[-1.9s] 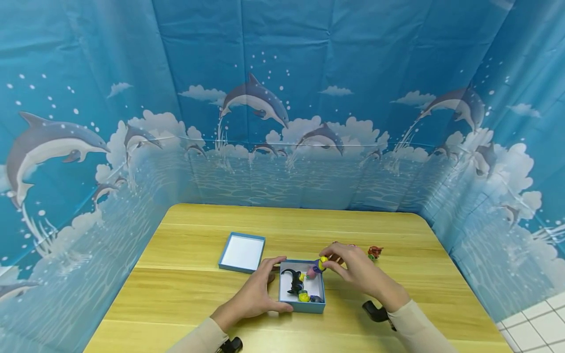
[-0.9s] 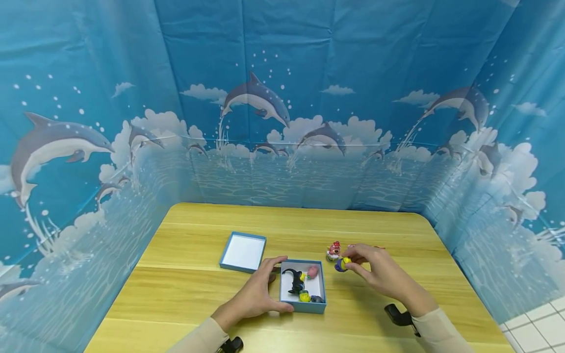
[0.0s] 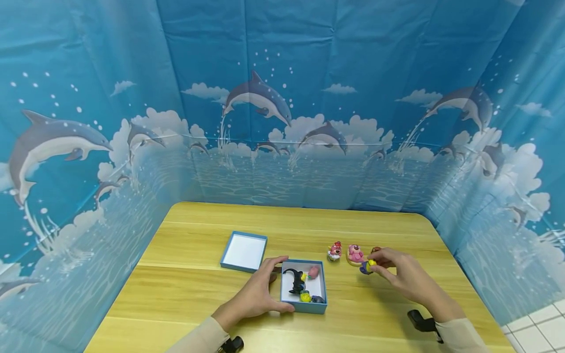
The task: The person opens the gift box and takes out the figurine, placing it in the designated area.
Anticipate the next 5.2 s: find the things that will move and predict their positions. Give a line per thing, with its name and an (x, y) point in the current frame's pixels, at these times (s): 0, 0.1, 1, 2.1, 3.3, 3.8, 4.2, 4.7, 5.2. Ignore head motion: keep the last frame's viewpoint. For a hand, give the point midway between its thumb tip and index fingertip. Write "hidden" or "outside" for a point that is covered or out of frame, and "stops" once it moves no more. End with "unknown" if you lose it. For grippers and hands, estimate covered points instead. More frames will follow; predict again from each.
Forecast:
yellow-headed figurine in blue outfit: (368, 267) (371, 267) (392, 268) (396, 259) stops
right hand: (377, 264) (379, 264) (401, 266) (404, 256) (406, 257) (408, 255) (402, 254) (379, 254) (357, 259)

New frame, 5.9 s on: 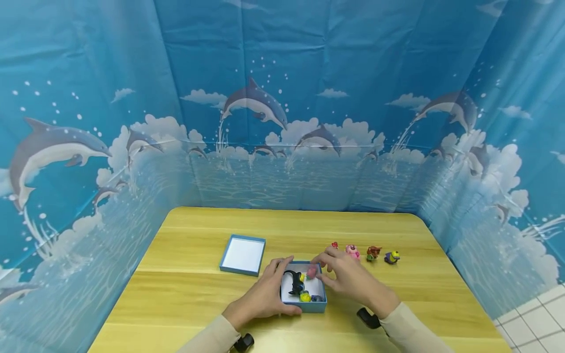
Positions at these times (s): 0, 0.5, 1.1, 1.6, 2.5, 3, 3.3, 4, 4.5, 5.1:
right hand: (324, 271) (312, 280) (306, 286) (302, 290) (302, 291) (302, 290) (302, 288) (301, 282) (304, 280) (311, 277)

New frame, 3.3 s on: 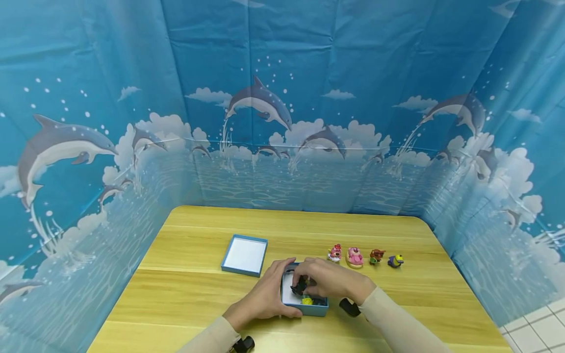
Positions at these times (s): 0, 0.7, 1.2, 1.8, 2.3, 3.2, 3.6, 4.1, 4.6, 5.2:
black long-tailed figurine: (300, 285) (300, 282) (303, 280) (309, 279) (317, 276) (330, 272) (334, 273) (339, 277) (340, 281) (340, 284)
right hand: (307, 290) (305, 284) (308, 281) (315, 279) (325, 277) (337, 273) (341, 274) (347, 277) (348, 280) (349, 284)

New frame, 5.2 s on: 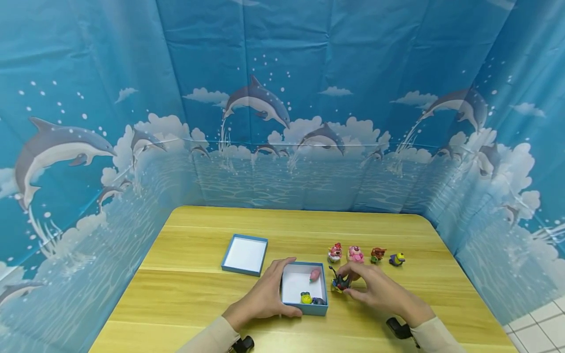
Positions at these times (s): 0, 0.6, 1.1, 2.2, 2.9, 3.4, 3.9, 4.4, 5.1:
right hand: (349, 282) (349, 284) (348, 281) (345, 275) (328, 278) (315, 287) (311, 294) stops

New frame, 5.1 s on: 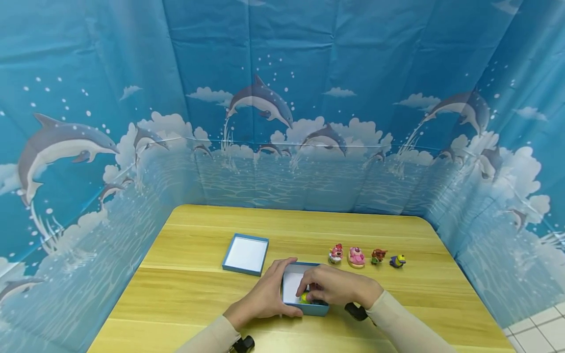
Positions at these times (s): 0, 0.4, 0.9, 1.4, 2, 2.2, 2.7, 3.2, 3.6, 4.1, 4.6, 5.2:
round yellow figurine with dark trim: (305, 297) (305, 297) (304, 295) (302, 290) (303, 286) (303, 285) (304, 283) (305, 281) (309, 279) (316, 275) (325, 271) (339, 269)
right hand: (310, 297) (310, 297) (309, 295) (309, 293) (309, 289) (310, 288) (310, 286) (313, 284) (317, 281) (324, 278) (332, 275) (345, 270)

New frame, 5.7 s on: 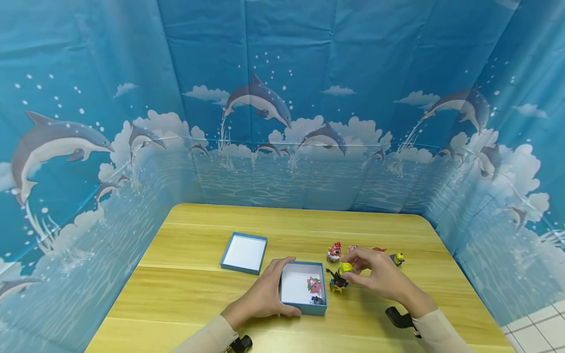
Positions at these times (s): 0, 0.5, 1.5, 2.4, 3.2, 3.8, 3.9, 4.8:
round yellow figurine with dark trim: (346, 269) (351, 269) (360, 274) (362, 283) stops
right hand: (350, 270) (355, 270) (366, 273) (366, 284) (366, 286) (368, 284) (369, 282) (347, 282)

